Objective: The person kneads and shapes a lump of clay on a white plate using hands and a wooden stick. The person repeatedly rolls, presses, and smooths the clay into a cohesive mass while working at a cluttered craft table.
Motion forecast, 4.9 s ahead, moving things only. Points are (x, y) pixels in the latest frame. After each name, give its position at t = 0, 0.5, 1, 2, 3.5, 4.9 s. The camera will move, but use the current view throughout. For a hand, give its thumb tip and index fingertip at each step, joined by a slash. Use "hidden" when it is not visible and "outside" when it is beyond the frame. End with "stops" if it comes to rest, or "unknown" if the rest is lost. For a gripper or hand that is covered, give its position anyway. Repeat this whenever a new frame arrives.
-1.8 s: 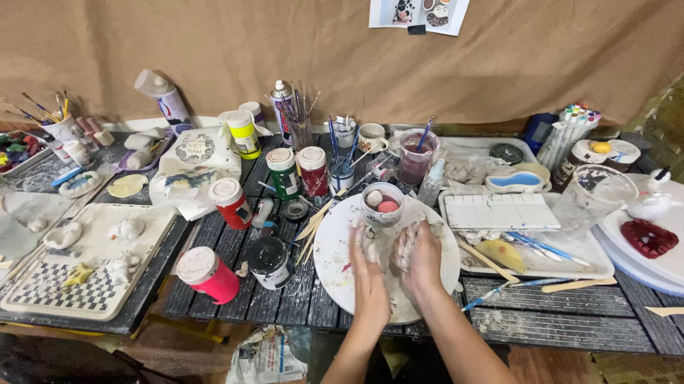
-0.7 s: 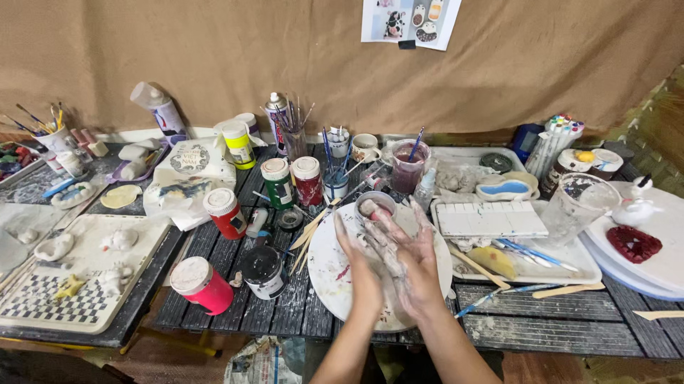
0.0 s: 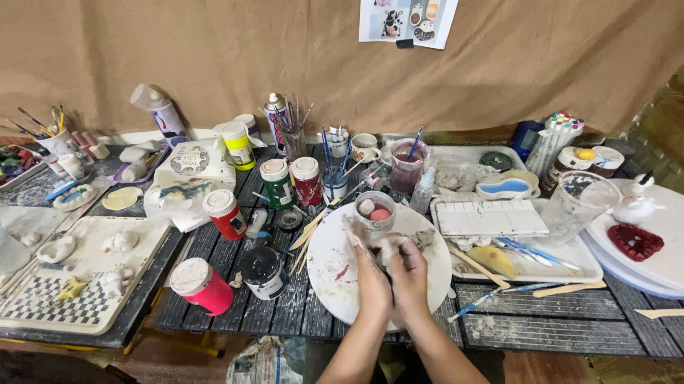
lump of grey clay: (389, 253) (387, 259) (370, 271) (394, 252) (375, 249) (399, 259)
left hand: (358, 243)/(358, 223) (344, 244)/(334, 221) (332, 251)/(333, 229) (351, 248)/(357, 226) (367, 245)/(361, 222) (345, 239)/(357, 232)
right hand: (394, 252)/(393, 242) (380, 257)/(378, 241) (371, 273)/(365, 264) (407, 225)/(398, 244) (372, 250)/(370, 227) (391, 257)/(392, 237)

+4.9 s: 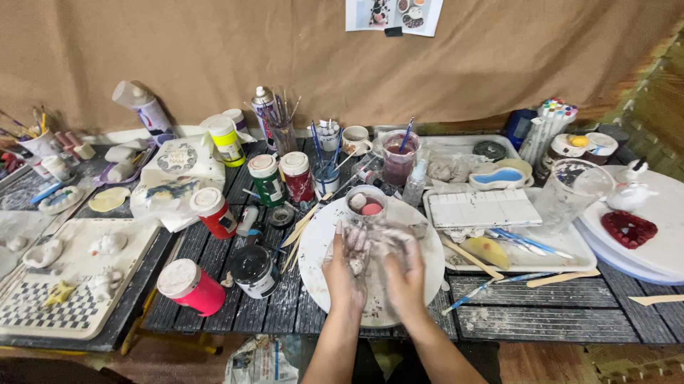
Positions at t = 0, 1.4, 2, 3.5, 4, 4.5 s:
lump of grey clay: (391, 254) (368, 264) (334, 280) (389, 264) (400, 261) (384, 267)
left hand: (338, 235)/(349, 227) (356, 283)/(355, 244) (266, 274)/(282, 230) (352, 279)/(330, 227) (344, 278)/(334, 239) (363, 247)/(378, 231)
right hand: (384, 252)/(384, 232) (398, 273)/(393, 235) (331, 289)/(328, 259) (396, 254)/(379, 246) (413, 233)/(410, 249) (388, 250)/(374, 233)

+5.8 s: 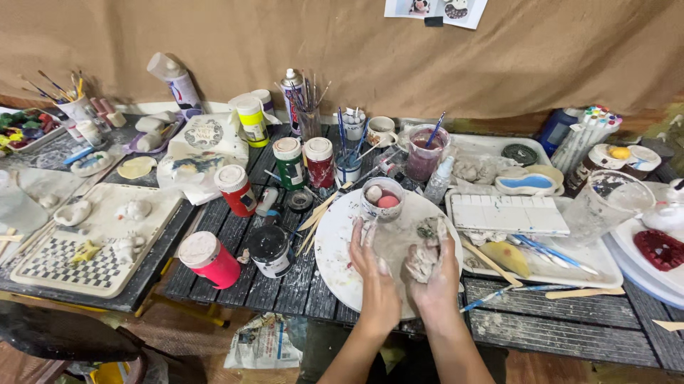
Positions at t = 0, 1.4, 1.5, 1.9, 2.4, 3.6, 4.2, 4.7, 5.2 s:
lump of grey clay: (421, 261) (401, 268) (378, 279) (397, 267) (389, 270) (399, 266) (377, 264) (373, 257) (382, 259)
small clear spray bottle: (439, 181) (439, 181) (439, 181) (439, 181) (439, 181) (439, 181) (439, 181) (447, 176) (467, 219)
left hand: (381, 259)/(369, 225) (382, 240)/(389, 222) (361, 238)/(381, 219) (375, 247)/(388, 231) (360, 254)/(381, 233) (386, 248)/(397, 237) (355, 227)/(373, 216) (340, 236)/(361, 227) (355, 237)/(370, 225)
right hand: (445, 231)/(433, 242) (413, 254)/(417, 212) (395, 264)/(396, 223) (398, 260)/(385, 225) (389, 264)/(391, 228) (396, 245)/(390, 202) (446, 197)/(468, 168) (441, 177)/(467, 156) (459, 214)/(472, 175)

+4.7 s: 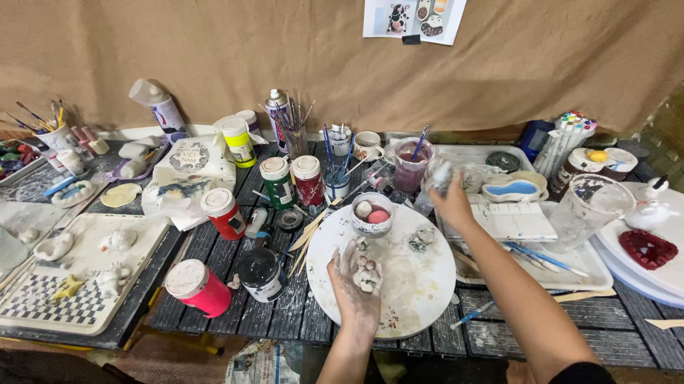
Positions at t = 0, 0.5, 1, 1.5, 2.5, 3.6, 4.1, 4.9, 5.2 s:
lump of grey clay: (366, 274) (375, 275) (380, 273) (374, 267) (377, 270) (392, 262) (399, 241) (392, 237) (387, 234)
small clear spray bottle: (435, 187) (454, 231) (405, 277) (421, 277) (397, 287) (443, 294) (430, 271) (426, 270) (424, 266)
left hand: (331, 255)/(352, 244) (347, 255)/(362, 242) (353, 254)/(370, 241) (349, 255)/(363, 240) (353, 258)/(370, 247) (377, 245)/(387, 233) (383, 225)/(395, 214) (378, 222)/(390, 213) (376, 220)/(385, 214)
right hand: (430, 188)/(453, 166) (449, 225)/(459, 186) (400, 284)/(389, 249) (407, 282)/(407, 261) (399, 300)/(386, 251) (427, 292)/(443, 262) (415, 266)/(430, 245) (408, 264)/(427, 242) (407, 266)/(426, 246)

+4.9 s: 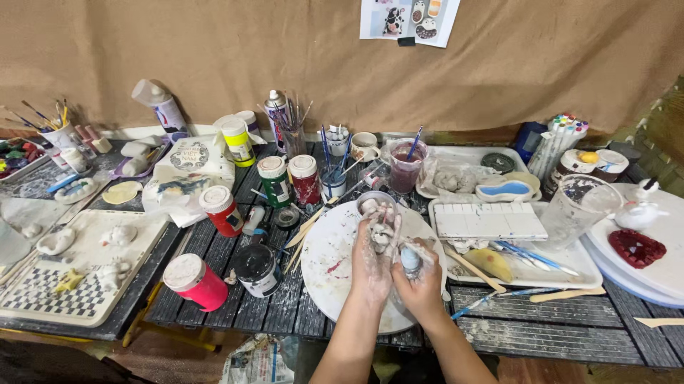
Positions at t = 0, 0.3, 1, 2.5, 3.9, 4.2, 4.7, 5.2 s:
lump of grey clay: (381, 235) (376, 232) (381, 232) (366, 257) (388, 261) (394, 271) (372, 270) (370, 265)
small clear spray bottle: (410, 263) (408, 260) (410, 258) (426, 187) (409, 190) stops
left hand: (367, 219)/(379, 211) (366, 218)/(374, 212) (368, 218)/(379, 211) (353, 245)/(365, 233) (377, 256)/(378, 226) (360, 283)/(328, 243) (348, 233)/(357, 212) (363, 255)/(360, 226)
right hand: (397, 261)/(415, 239) (396, 262)/(414, 243) (398, 262)/(418, 243) (420, 172)/(428, 162) (392, 247)/(391, 222) (409, 243)/(400, 248) (374, 266)/(364, 247) (375, 267)/(377, 222)

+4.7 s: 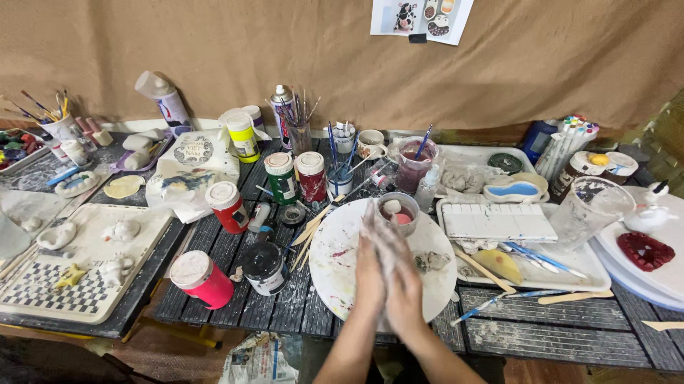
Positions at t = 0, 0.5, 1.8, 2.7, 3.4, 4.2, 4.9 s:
lump of grey clay: (386, 267) (384, 261) (391, 257) (426, 271) (386, 270) (335, 264) (355, 271)
left hand: (362, 228)/(370, 207) (377, 251)/(373, 221) (396, 254)/(386, 226) (351, 264)/(333, 227) (377, 266)/(388, 252) (346, 258)/(344, 246) (371, 262)/(369, 251)
right hand: (388, 262)/(377, 243) (390, 264)/(394, 218) (430, 249)/(415, 212) (454, 240)/(444, 278) (384, 263)/(394, 230) (413, 271)/(413, 257) (409, 310)/(406, 274)

